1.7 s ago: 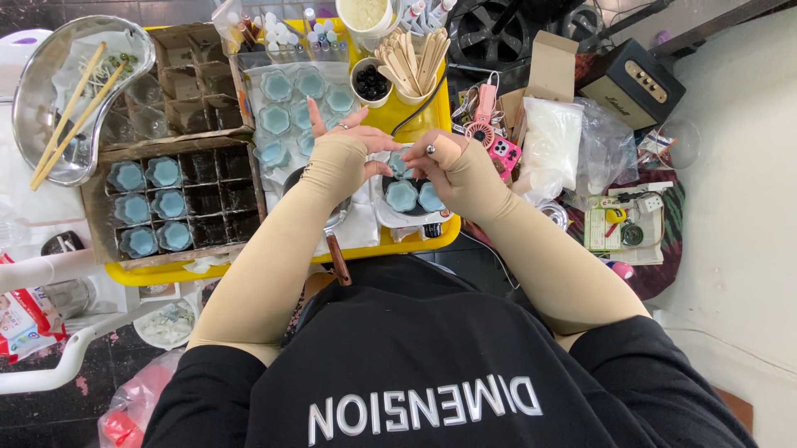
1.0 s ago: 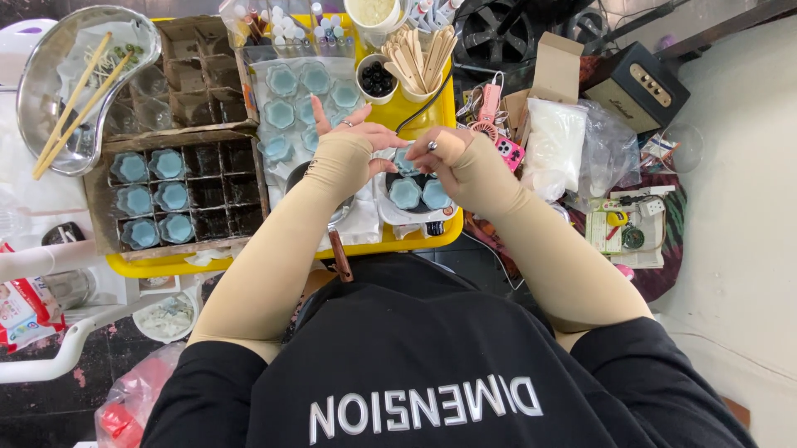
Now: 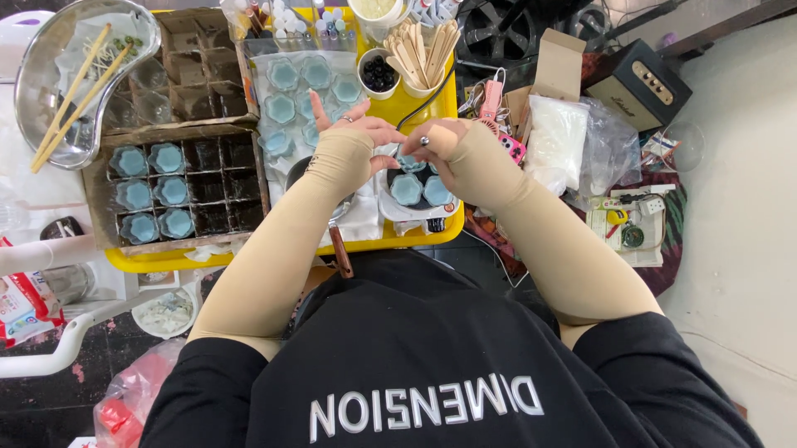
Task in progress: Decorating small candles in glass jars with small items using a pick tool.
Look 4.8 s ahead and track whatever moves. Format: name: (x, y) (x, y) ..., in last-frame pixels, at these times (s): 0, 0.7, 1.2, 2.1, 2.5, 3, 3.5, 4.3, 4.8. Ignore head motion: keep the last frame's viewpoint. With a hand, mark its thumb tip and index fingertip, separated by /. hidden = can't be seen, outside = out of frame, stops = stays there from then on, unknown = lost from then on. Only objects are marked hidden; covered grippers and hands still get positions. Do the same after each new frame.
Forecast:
long metal pick tool: (417, 147) (413, 156) (422, 155) (429, 161) (428, 157) (433, 153) (440, 154) hidden hidden
left hand: (396, 169)/(402, 145) (394, 168)/(401, 144) (394, 165)/(401, 144) (394, 165)/(400, 145) (394, 166)/(400, 146) (394, 165)/(401, 145) (392, 165)/(407, 137) (421, 180)/(397, 146) (409, 171)/(386, 139)
right hand: (433, 152)/(413, 147) (430, 166)/(408, 164) (436, 163)/(412, 165) (443, 168)/(425, 168) (446, 164)/(424, 161) (450, 154)/(430, 151) (447, 163)/(433, 160) (464, 154)/(459, 157) (467, 147)/(464, 152)

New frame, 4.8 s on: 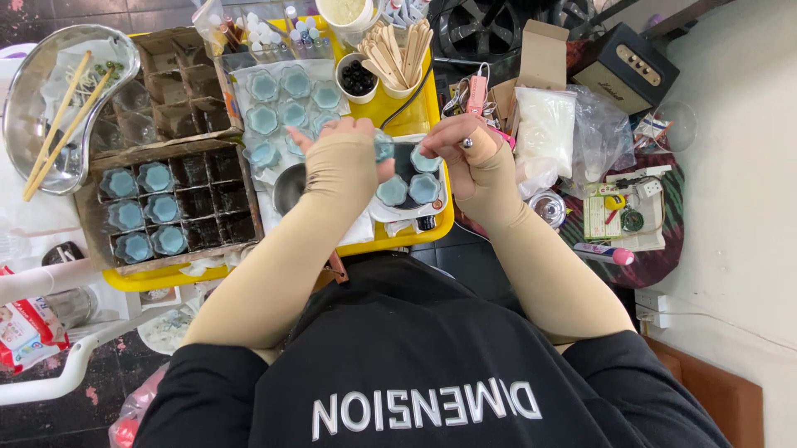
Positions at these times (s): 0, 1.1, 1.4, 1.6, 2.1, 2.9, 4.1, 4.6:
long metal pick tool: hidden (294, 228) (300, 227) (296, 224) (238, 239) (263, 247) (363, 234) (361, 235)
small glass jar of blue wax with decorations: (381, 146) (281, 238) (275, 240) (257, 239) (211, 261) (260, 275) (346, 228) (349, 228)
small steel saucepan with wooden handle: (305, 194) (305, 194) (305, 194) (305, 194) (291, 182) (301, 186) stops
left hand: (390, 170)/(365, 140) (294, 254)/(263, 225) (285, 255)/(260, 237) (268, 255)/(240, 234) (230, 272)/(192, 255) (277, 288)/(245, 266) (359, 242)/(335, 219) (364, 244)/(338, 219)
right hand: (437, 141)/(434, 146) (304, 232)/(296, 229) (307, 226)/(299, 228) (298, 222)/(291, 228) (252, 225)/(244, 235) (263, 249)/(254, 249) (379, 236)/(360, 238) (366, 235)/(357, 234)

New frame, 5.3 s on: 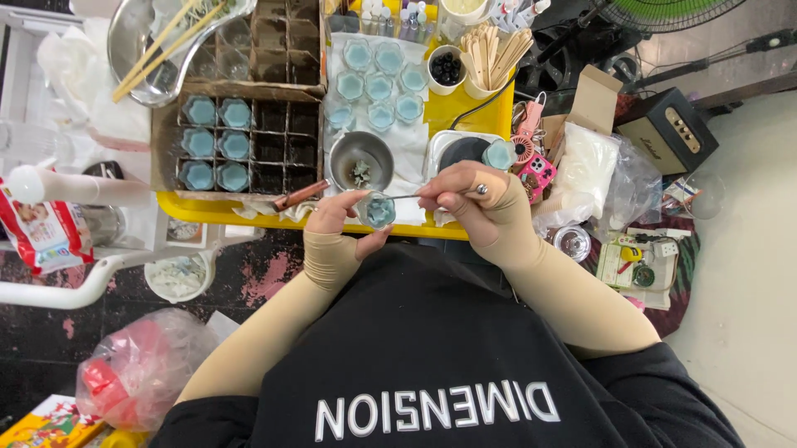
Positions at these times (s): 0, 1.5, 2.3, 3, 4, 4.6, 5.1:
long metal pick tool: (426, 194) (401, 163) (405, 171) (415, 180) (411, 208) (435, 210) (409, 203)
small glass jar of blue wax with decorations: (379, 210) hidden hidden (348, 153) (332, 140) stops
left hand: (387, 229)/(365, 193) (342, 190)/(342, 165) (340, 188)/(335, 163) (342, 174)/(348, 138) (333, 160)/(331, 129) stops
right hand: (436, 200)/(428, 201) (408, 162)/(402, 170) (407, 171)/(407, 177) (430, 186)/(425, 180) (434, 225)/(446, 229) (456, 224)/(471, 229) (439, 215)/(442, 210)

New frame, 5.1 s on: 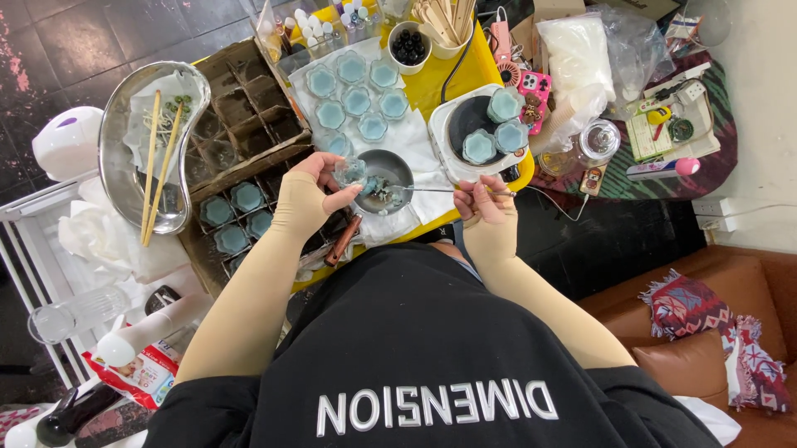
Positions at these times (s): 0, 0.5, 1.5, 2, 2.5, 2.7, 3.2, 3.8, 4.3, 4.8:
long metal pick tool: (448, 190) (450, 179) (461, 181) (485, 178) (439, 169) (430, 182) (437, 172) (455, 181) (461, 184) (482, 169)
small glass jar of blue wax with decorations: (350, 172) (350, 173) (349, 169) (351, 168) (350, 169) (349, 170) (347, 171) (345, 174) (355, 186) (389, 180)
left hand: (358, 191)/(344, 165) (359, 191)/(347, 166) (359, 189)/(346, 165) (359, 188)/(348, 165) (359, 188)/(347, 164) (359, 188)/(346, 164) (360, 188)/(346, 164) (356, 191)/(345, 165) (359, 209)/(354, 167) (373, 192)/(374, 170)
right hand: (482, 187)/(483, 181) (479, 176)/(483, 173) (484, 173)/(488, 167) (513, 168)/(517, 160) (454, 168)/(451, 166) (432, 185)/(429, 181) (458, 164)/(455, 159) (489, 171)/(486, 168) (504, 175)/(503, 166) (512, 155)/(509, 150)

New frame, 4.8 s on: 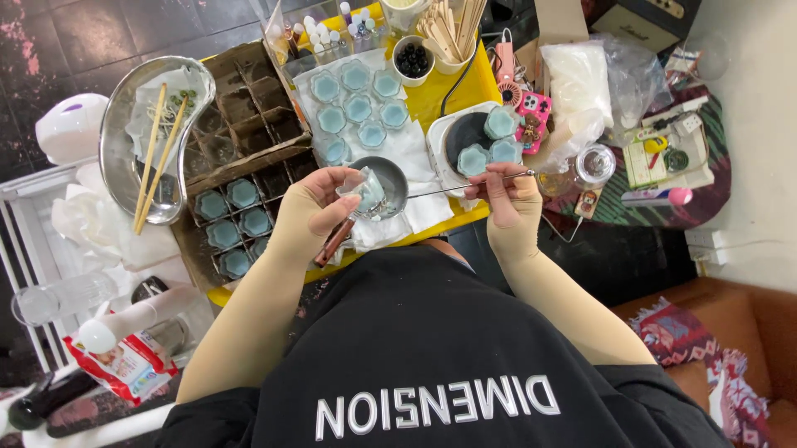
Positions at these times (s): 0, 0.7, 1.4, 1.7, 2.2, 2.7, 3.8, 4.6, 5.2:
long metal pick tool: (463, 187) (582, 130) (608, 140) (605, 137) (605, 137) (611, 142) (539, 126) (574, 140) (540, 166)
small glass jar of blue wax with decorations: (361, 190) (419, 126) (442, 129) (459, 124) stops
small glass jar of blue wax: (502, 122) (502, 122) (502, 122) (502, 122) (486, 131) (481, 130) (437, 197) (442, 191) (437, 188)
left hand: (355, 200)/(358, 178) (428, 149)/(417, 112) (434, 151)/(441, 106) (431, 152)/(448, 102) (459, 161)/(485, 119) (451, 153)/(479, 124) (430, 220)/(426, 186) (435, 212)/(430, 186) (442, 210)/(422, 175)
right hand: (493, 176)/(491, 170) (653, 109)/(646, 97) (667, 127)/(659, 118) (659, 122)/(653, 113) (663, 126)/(658, 117) (669, 133)/(662, 123) (600, 97)/(593, 90) (630, 126)/(629, 116) (593, 143)/(597, 135)

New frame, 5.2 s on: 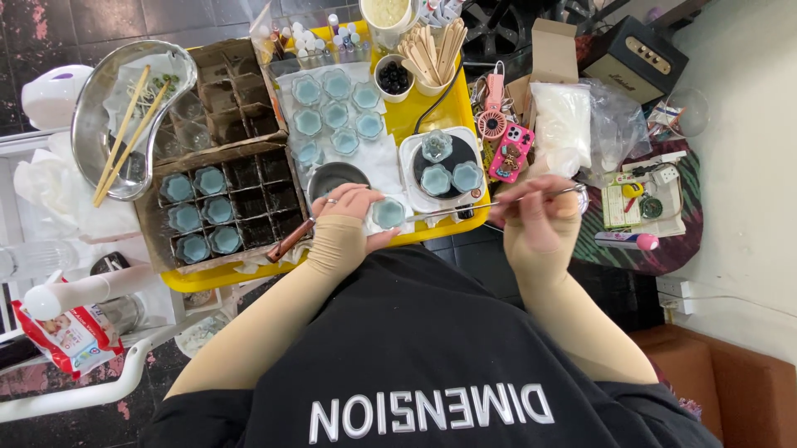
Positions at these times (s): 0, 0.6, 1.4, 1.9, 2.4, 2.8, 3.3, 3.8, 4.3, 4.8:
long metal pick tool: (488, 205) (403, 229) (341, 233) (331, 247) (355, 239) (355, 231) (344, 232) (337, 236) (345, 242) (345, 239)
small glass jar of blue wax: (389, 214) (367, 220) (340, 215) (330, 212) (331, 217) (335, 223) (338, 230) (335, 233) (328, 223) (327, 219)
left hand: (396, 234)/(379, 197) (373, 242)/(358, 207) (342, 240)/(329, 202) (333, 235)/(317, 198) (335, 236)/(320, 204) (336, 244)/(326, 211) (335, 254)/(331, 215) (334, 260)/(330, 220) (329, 252)/(319, 211) (333, 240)/(316, 205)
right hand: (538, 190)/(541, 183) (421, 225)/(420, 225) (352, 244)/(332, 242) (349, 263)/(328, 265) (387, 255)/(355, 261) (392, 245)/(358, 254) (386, 247)/(347, 260) (379, 253)/(338, 264) (378, 254)/(345, 272) (363, 254)/(338, 263)

